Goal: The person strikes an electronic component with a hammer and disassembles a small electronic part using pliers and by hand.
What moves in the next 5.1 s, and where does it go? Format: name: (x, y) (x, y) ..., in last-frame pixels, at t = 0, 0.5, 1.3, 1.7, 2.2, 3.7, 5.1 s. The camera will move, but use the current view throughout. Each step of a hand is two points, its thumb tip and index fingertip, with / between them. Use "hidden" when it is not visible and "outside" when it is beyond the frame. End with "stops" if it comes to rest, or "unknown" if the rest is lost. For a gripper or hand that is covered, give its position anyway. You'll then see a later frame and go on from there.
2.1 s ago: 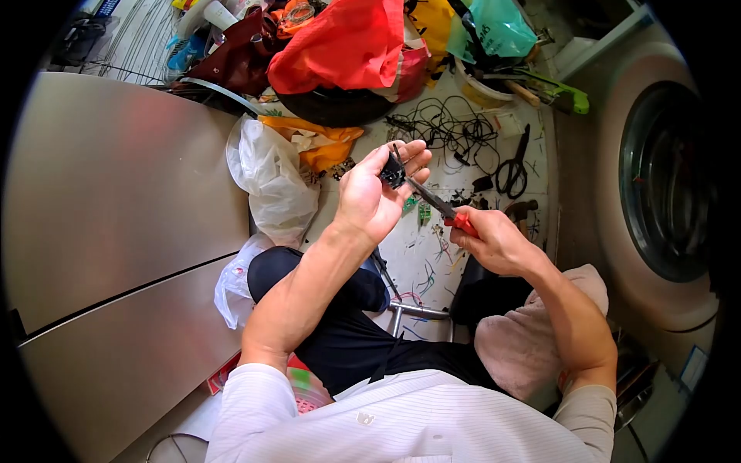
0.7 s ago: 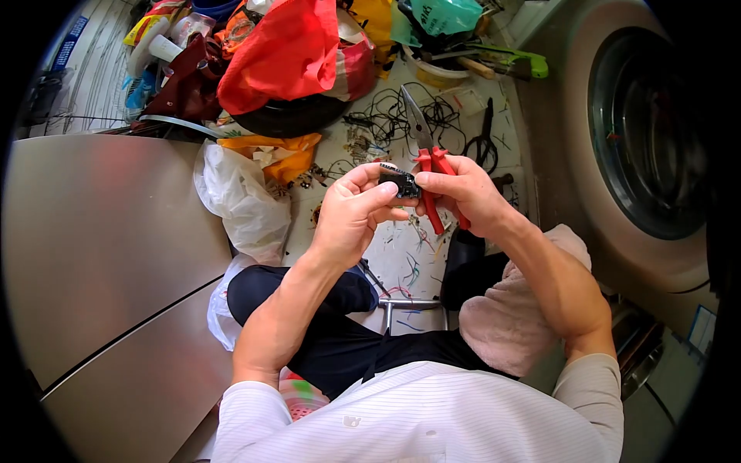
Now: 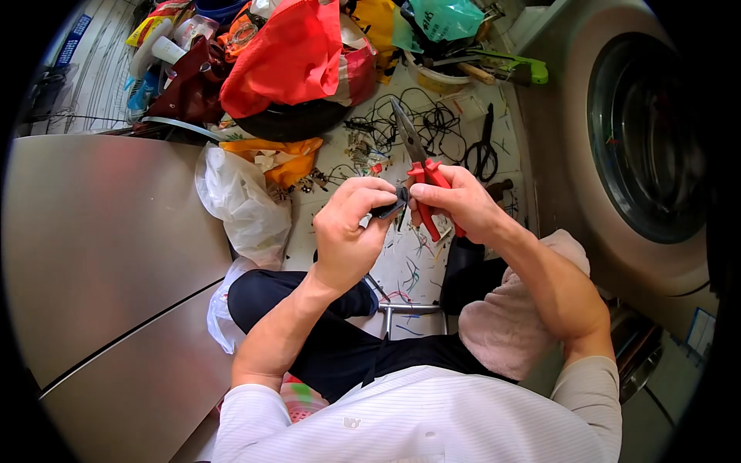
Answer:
red-handled long-nose pliers: (421, 166) (418, 172) (433, 183) (435, 180) (424, 181) (440, 202) (449, 206)
small black electronic part: (391, 204) (397, 208) (370, 180) (369, 178) (361, 177) (375, 194) (386, 195)
left hand: (390, 207)/(391, 195) (377, 213)/(394, 198) (363, 178)/(369, 173) (360, 177)/(366, 172) (357, 178)/(362, 173) (378, 192)/(380, 191) (382, 193)/(388, 183)
right hand: (411, 188)/(408, 195) (408, 196)/(404, 202) (438, 201)/(439, 195) (458, 189)/(448, 174) (441, 182)/(443, 160) (449, 202)/(459, 199) (454, 219)/(456, 209)

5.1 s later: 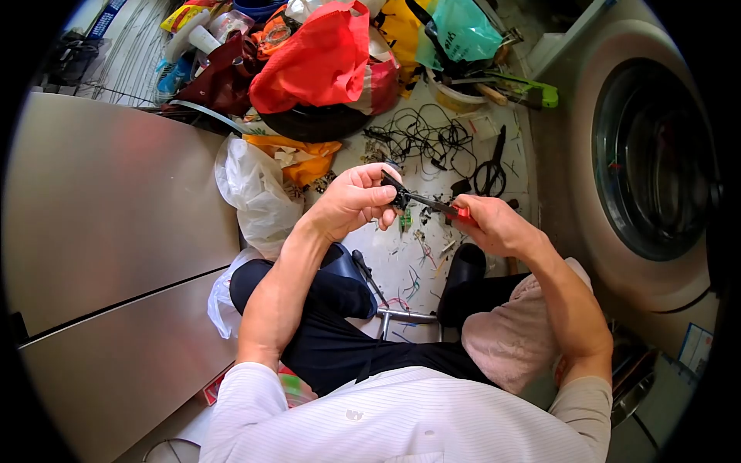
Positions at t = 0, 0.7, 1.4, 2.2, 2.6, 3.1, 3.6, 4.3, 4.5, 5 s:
red-handled long-nose pliers: (453, 211) (446, 202) (451, 206) (447, 215) (448, 216) (436, 220) (449, 207) (457, 200) stops
small black electronic part: (396, 192) (384, 191) (391, 197) (387, 204) (387, 205) (393, 198) (398, 192) (404, 184) stops
left hand: (393, 190)/(399, 183) (385, 189)/(385, 190) (393, 199)/(393, 197) (390, 206)/(395, 203) (391, 210)/(396, 208) (393, 206)/(392, 196) (397, 192)/(401, 192) (405, 183)/(405, 185) stops
right hand: (457, 223)/(459, 215) (464, 210)/(463, 202) (471, 212)/(468, 206) (454, 220)/(459, 217) (453, 221)/(462, 220) (447, 225)/(454, 224) (466, 215)/(469, 215) (474, 210)/(475, 204) stops

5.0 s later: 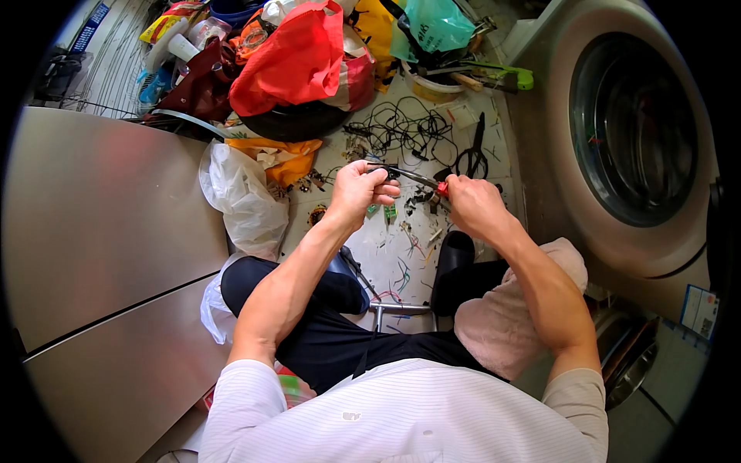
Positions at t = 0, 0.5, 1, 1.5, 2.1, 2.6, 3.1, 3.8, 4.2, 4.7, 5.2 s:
red-handled long-nose pliers: (438, 185) (437, 190) (433, 190) (435, 193) (429, 197) (446, 169) (448, 174) (442, 184) (447, 187) (449, 198) (444, 185)
small black electronic part: (383, 171) (384, 173) (385, 172) (386, 168) (370, 159) (377, 156) (377, 164) (374, 174) (379, 175) (388, 188) (386, 176)
left hand: (385, 170)/(387, 171) (386, 174)/(388, 172) (385, 170)/(388, 171) (379, 167)/(382, 162) (357, 158)/(377, 158) (370, 156)/(371, 152) (376, 167)/(380, 157) (381, 176)/(386, 169) (384, 175)/(391, 171) (379, 180)/(391, 177) (381, 169)/(389, 167)
right hand: (458, 196)/(457, 192) (457, 201)/(456, 198) (443, 203)/(451, 204) (432, 214)/(442, 222) (451, 207)/(447, 200) (459, 174)/(455, 162) (465, 179)/(458, 159) (454, 183)/(459, 179) (456, 187)/(461, 184) (453, 204)/(455, 196) (460, 191)/(461, 185)

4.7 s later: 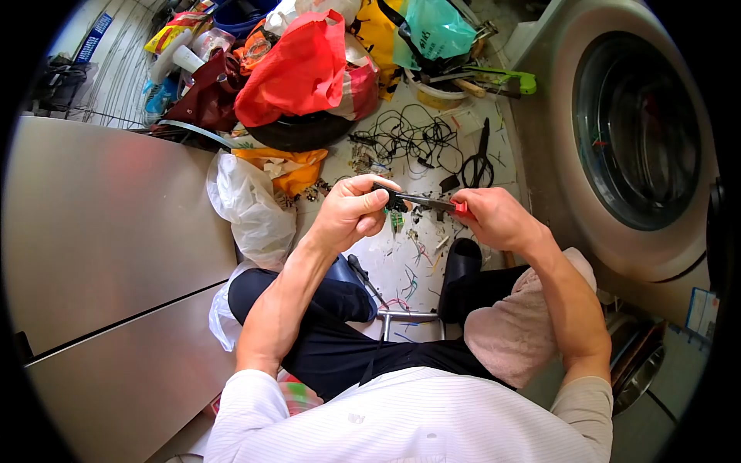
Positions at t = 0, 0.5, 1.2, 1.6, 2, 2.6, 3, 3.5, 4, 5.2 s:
red-handled long-nose pliers: (453, 207) (448, 194) (453, 192) (448, 194) (443, 194) (444, 197) (446, 197) (441, 193) (431, 206) (436, 202)
small black electronic part: (391, 199) (390, 187) (391, 185) (383, 182) (379, 179) (384, 179) (386, 179) (380, 178) (376, 177) (363, 201)
left hand: (382, 192)/(395, 189) (385, 180)/(393, 178) (383, 176)/(392, 175) (378, 176)/(386, 174) (374, 175)/(381, 173) (377, 174)/(385, 172) (381, 175)/(388, 172) (374, 173)/(381, 172) (363, 169)/(372, 167) (370, 170)/(374, 180)
right hand: (456, 214)/(458, 206) (464, 200)/(465, 194) (469, 198)/(470, 192) (461, 197)/(463, 194) (455, 198)/(458, 196) (458, 204)/(460, 201) (462, 204)/(464, 202) (455, 198)/(459, 197) (434, 218)/(442, 216) (440, 209)/(447, 206)

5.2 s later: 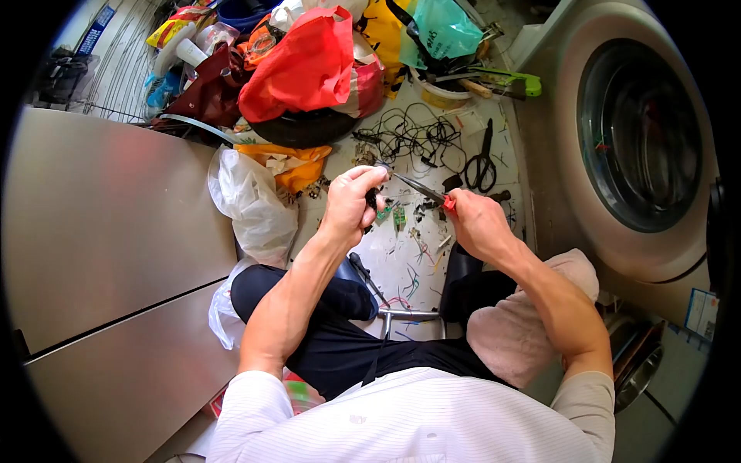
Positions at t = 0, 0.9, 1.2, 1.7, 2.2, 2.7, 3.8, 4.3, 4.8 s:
red-handled long-nose pliers: (443, 200) (446, 191) (435, 196) (429, 194) (428, 200) (469, 141) (476, 138) (435, 160) (438, 135)
small black electronic part: (372, 198) (404, 236) (407, 246) (401, 245) (403, 245) (387, 230) (393, 202) (405, 184) (407, 171)
left hand: (380, 167)/(384, 177) (415, 207)/(424, 219) (419, 217)/(429, 230) (413, 216)/(429, 226) (417, 218)/(430, 228) (395, 217)/(395, 221) (393, 188)/(391, 193) (401, 171)/(404, 173) (399, 168)/(406, 172)
right hand: (447, 208)/(454, 205) (440, 215)/(443, 224) (428, 217)/(428, 226) (421, 213)/(423, 224) (419, 219)/(424, 230) (457, 160)/(454, 165) (470, 159)/(473, 172) (431, 183)/(433, 190) (425, 161)/(422, 153)

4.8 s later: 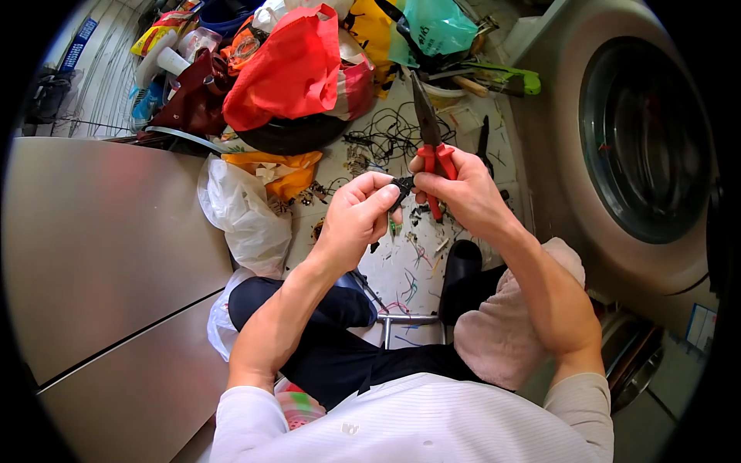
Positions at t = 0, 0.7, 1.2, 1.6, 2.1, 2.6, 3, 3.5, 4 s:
red-handled long-nose pliers: (433, 147) (433, 148) (434, 147) (437, 149) (425, 174) (420, 186) (418, 188) (418, 193) (399, 209)
small black electronic part: (399, 189) (396, 190) (392, 193) (394, 191) (358, 162) (351, 167) (356, 170) (354, 169) (345, 172)
left hand: (391, 186)/(399, 189) (400, 200)/(405, 204) (376, 198)/(386, 179) (382, 194)/(388, 178) (359, 172)/(371, 183) (352, 174)/(360, 174) (358, 179)/(364, 180) (351, 166)/(358, 186) (323, 151)/(353, 167)
right hand: (419, 177)/(416, 167) (415, 177)/(412, 172) (415, 192)/(411, 171) (417, 191)/(414, 172) (432, 187)/(430, 182) (429, 197)/(431, 192) (428, 202)/(432, 197) (423, 207)/(429, 204) (396, 231)/(402, 228)

